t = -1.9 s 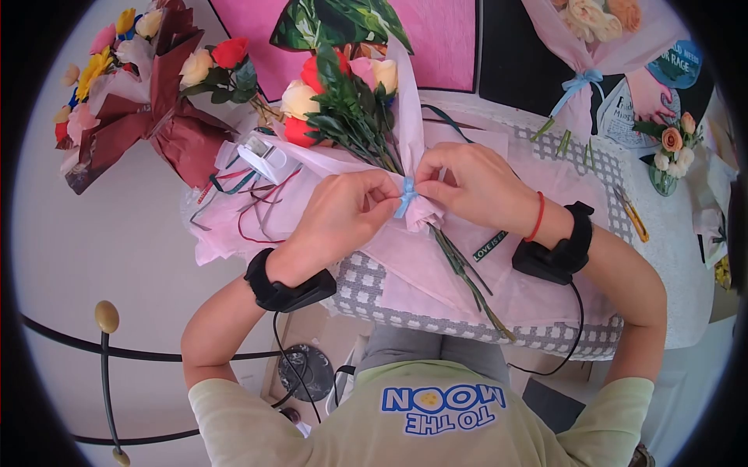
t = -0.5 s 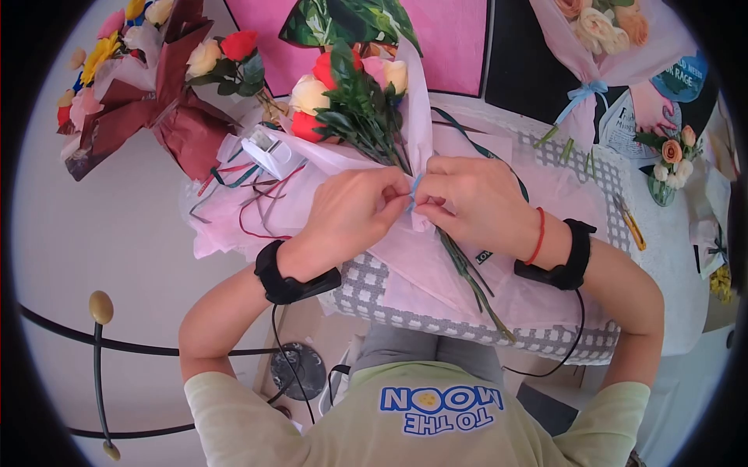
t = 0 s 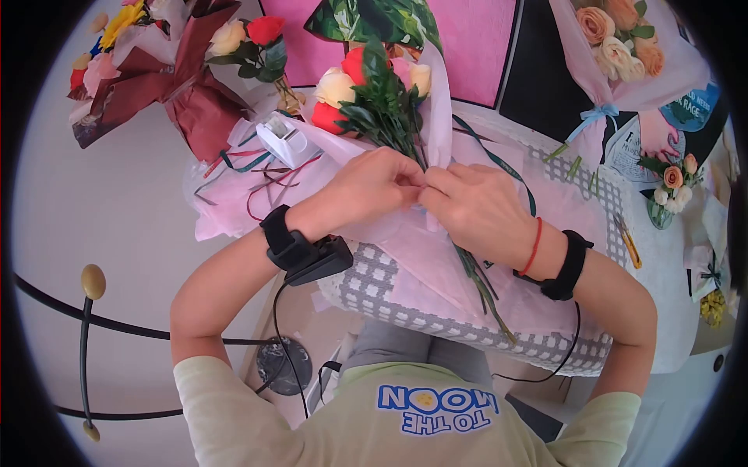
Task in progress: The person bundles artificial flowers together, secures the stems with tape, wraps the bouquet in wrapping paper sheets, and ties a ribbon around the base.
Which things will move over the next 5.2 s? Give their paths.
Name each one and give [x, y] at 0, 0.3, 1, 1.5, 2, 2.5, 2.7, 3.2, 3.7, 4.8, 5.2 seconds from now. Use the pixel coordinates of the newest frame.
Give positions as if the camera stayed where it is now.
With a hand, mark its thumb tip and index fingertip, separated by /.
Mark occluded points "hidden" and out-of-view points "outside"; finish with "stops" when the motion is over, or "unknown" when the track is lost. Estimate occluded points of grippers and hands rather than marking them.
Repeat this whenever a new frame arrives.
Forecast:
light blue ribbon: [422, 196] [428, 193] [432, 199] [434, 195] [435, 195] [437, 193] [438, 198] [435, 187] [433, 188] [432, 198] [436, 196]
left hand: [416, 197]/[417, 194] [419, 199]/[418, 193] [420, 200]/[416, 194] [412, 197]/[413, 192] [409, 207]/[409, 202] [404, 213]/[427, 195] [412, 205]/[432, 191] [418, 192]/[419, 188] [421, 195]/[420, 188] [419, 201]/[423, 192] [423, 204]/[427, 191]
right hand: [444, 212]/[441, 204] [447, 217]/[445, 214] [444, 188]/[442, 184] [450, 184]/[453, 181] [457, 183]/[455, 179] [462, 195]/[458, 190] [458, 194]/[457, 190] [458, 204]/[458, 200] [452, 206]/[456, 205] [445, 235]/[450, 235] [460, 192]/[455, 187]

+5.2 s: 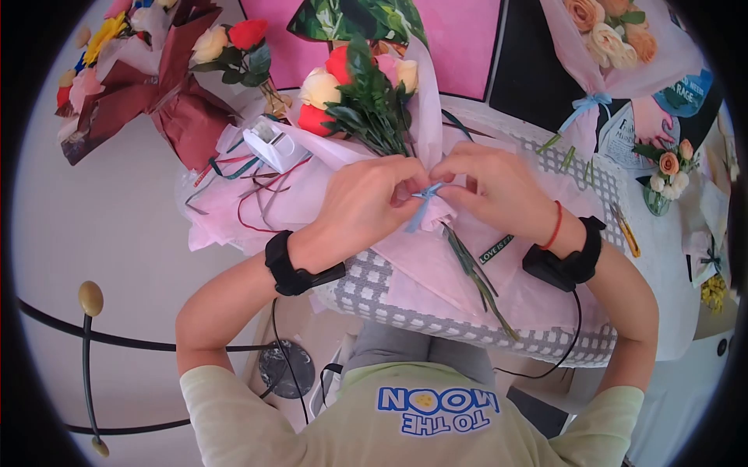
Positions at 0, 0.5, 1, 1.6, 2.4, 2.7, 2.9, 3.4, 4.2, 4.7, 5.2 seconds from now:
multicolored rose bouquet in pink wrapping paper: [382, 127] [390, 126] [391, 126] [394, 126] [397, 128] [397, 128] [398, 128] [395, 130] [397, 128] [395, 126] [387, 125]
left hand: [414, 203]/[418, 189] [409, 206]/[423, 190] [412, 210]/[423, 196] [417, 205]/[423, 197] [404, 204]/[415, 195] [403, 203]/[413, 196] [404, 202]/[413, 197] [408, 209]/[414, 204] [416, 207]/[420, 197] [413, 204]/[418, 197] [417, 204]/[408, 195]
right hand: [452, 189]/[446, 184] [457, 194]/[449, 193] [460, 197]/[457, 194] [446, 186]/[445, 180] [436, 186]/[433, 182] [432, 191]/[431, 186] [437, 186]/[438, 183] [430, 200]/[434, 179] [426, 186]/[438, 188] [431, 181]/[436, 179] [435, 226]/[458, 222]

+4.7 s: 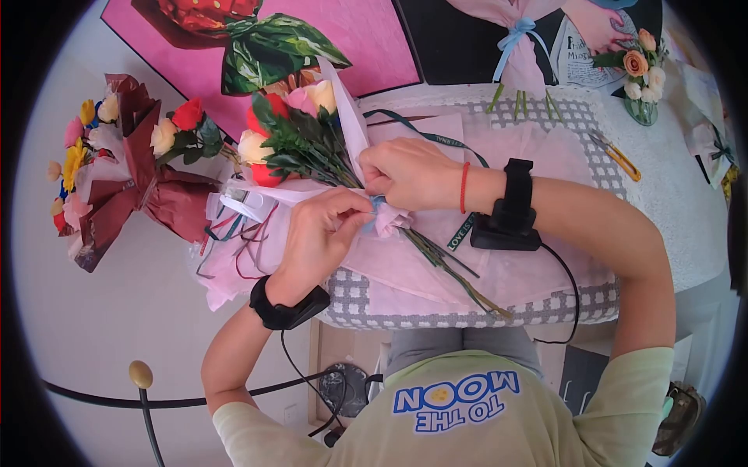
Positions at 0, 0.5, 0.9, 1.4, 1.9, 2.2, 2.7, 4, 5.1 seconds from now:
multicolored rose bouquet in pink wrapping paper: [321, 153] [314, 155] [299, 153] [212, 54] outside outside outside outside outside
light blue ribbon: [376, 204] [368, 195] [367, 191] [310, 92] [394, 65] [431, 67] [430, 93] [425, 110] [417, 117]
left hand: [363, 217]/[364, 208] [366, 215]/[357, 209] [357, 215]/[353, 208] [213, 150]/[206, 154] [174, 43]/[156, 27] [184, 58]/[149, 27] unknown
right hand: [377, 187]/[382, 183] [388, 230]/[417, 216] [389, 234]/[398, 223] [349, 135]/[349, 113] [406, 100]/[413, 64] [438, 102]/[440, 68] [428, 122]/[438, 82] [429, 130]/[431, 93] [430, 134]/[430, 93]

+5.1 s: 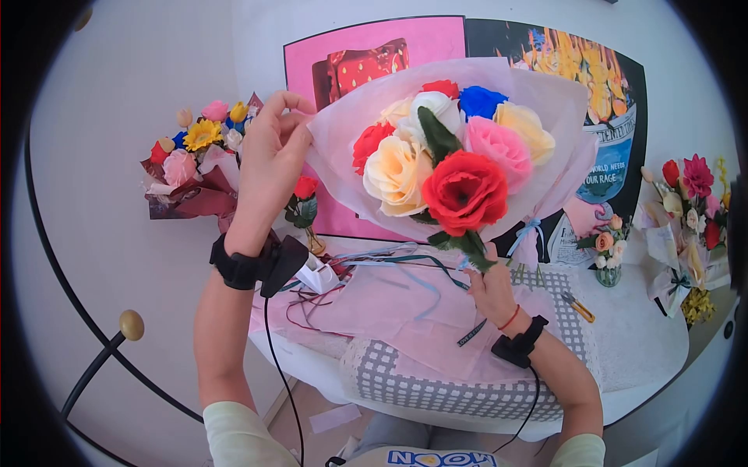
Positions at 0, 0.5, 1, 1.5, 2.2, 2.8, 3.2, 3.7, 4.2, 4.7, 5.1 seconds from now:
multicolored rose bouquet in pink wrapping paper: [450, 177] [442, 179] [443, 180] [448, 178] [455, 166] [400, 204] [392, 221] [381, 225] [384, 224] [401, 186] [436, 150]
light blue ribbon: [465, 263] [466, 262] [466, 261] [467, 260] [472, 253] [461, 262] [454, 273] [449, 276] [450, 275] [455, 270] [453, 225]
left hand: [307, 128]/[309, 114] [316, 138]/[306, 105] [330, 142]/[316, 118] [308, 120]/[313, 118] [316, 123]/[308, 93] [463, 51]/[454, 44] [457, 86]/[441, 79] [442, 83]/[428, 83] [424, 93]/[404, 96] outside [360, 194]/[367, 184]

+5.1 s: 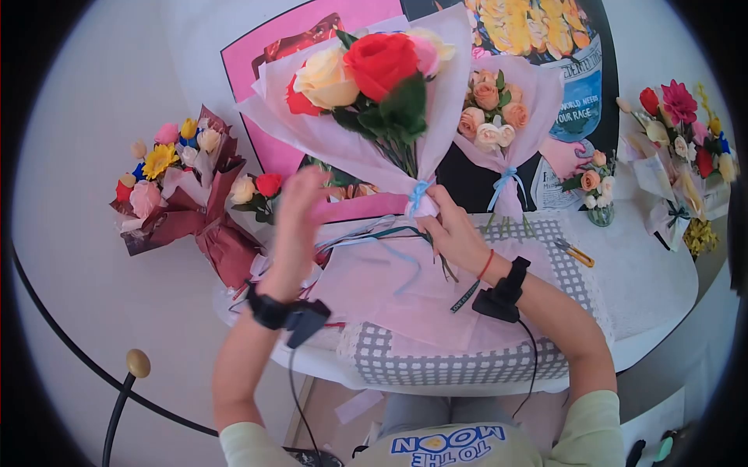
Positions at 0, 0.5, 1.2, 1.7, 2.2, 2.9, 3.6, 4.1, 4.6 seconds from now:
multicolored rose bouquet in pink wrapping paper: [383, 117] [363, 117] [352, 121] [352, 121] [355, 127] [356, 124] [347, 136] [347, 134] [321, 143]
light blue ribbon: [418, 191] [385, 173] [378, 171] [360, 162] [363, 169] [361, 168] [358, 178] [358, 177] [344, 180]
left hand: [307, 182]/[316, 169] [344, 137]/[342, 135] [339, 136]/[331, 130] [359, 161]/[362, 160] [369, 222]/[370, 215] [365, 220]/[366, 215] [370, 227]/[370, 221] [368, 222]/[364, 221] [327, 177]/[329, 169]
right hand: [423, 218]/[422, 198] [387, 197]/[395, 183] [378, 190]/[386, 176] [353, 184]/[364, 171] [364, 206]/[370, 190] [370, 235]/[367, 218] [380, 237]/[378, 227] stops

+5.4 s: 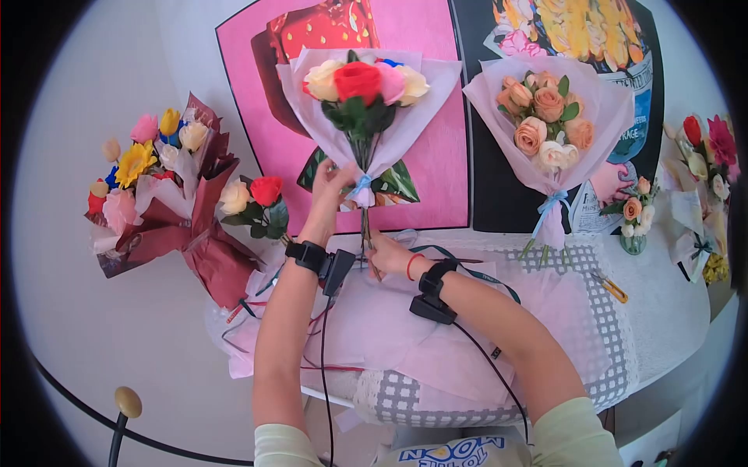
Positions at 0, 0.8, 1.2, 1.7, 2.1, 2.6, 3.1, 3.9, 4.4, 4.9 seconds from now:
multicolored rose bouquet in pink wrapping paper: [362, 131] [356, 131] [354, 129] [354, 128] [359, 128] [356, 126] [340, 82] [530, 262] [550, 281] [549, 282]
light blue ribbon: [363, 182] [365, 181] [363, 181] [362, 180] [366, 179] [368, 179] [348, 153] [605, 277] [600, 284] hidden
left hand: [350, 165]/[344, 162] [329, 127]/[320, 123] [320, 125]/[312, 125] [313, 126]/[285, 123] [352, 136]/[330, 133] [342, 133]/[336, 134] [325, 87]/[322, 89] [434, 434]/[452, 404] [481, 308]/[487, 286] [499, 303]/[503, 276]
right hand: [369, 253]/[366, 242] [383, 135]/[397, 127] [398, 116]/[409, 113] [395, 111]/[404, 105] [383, 139]/[411, 125] [371, 137]/[394, 129] [344, 126]/[381, 105] [599, 285]/[580, 262] [607, 296]/[595, 273] [581, 300]/[581, 276]

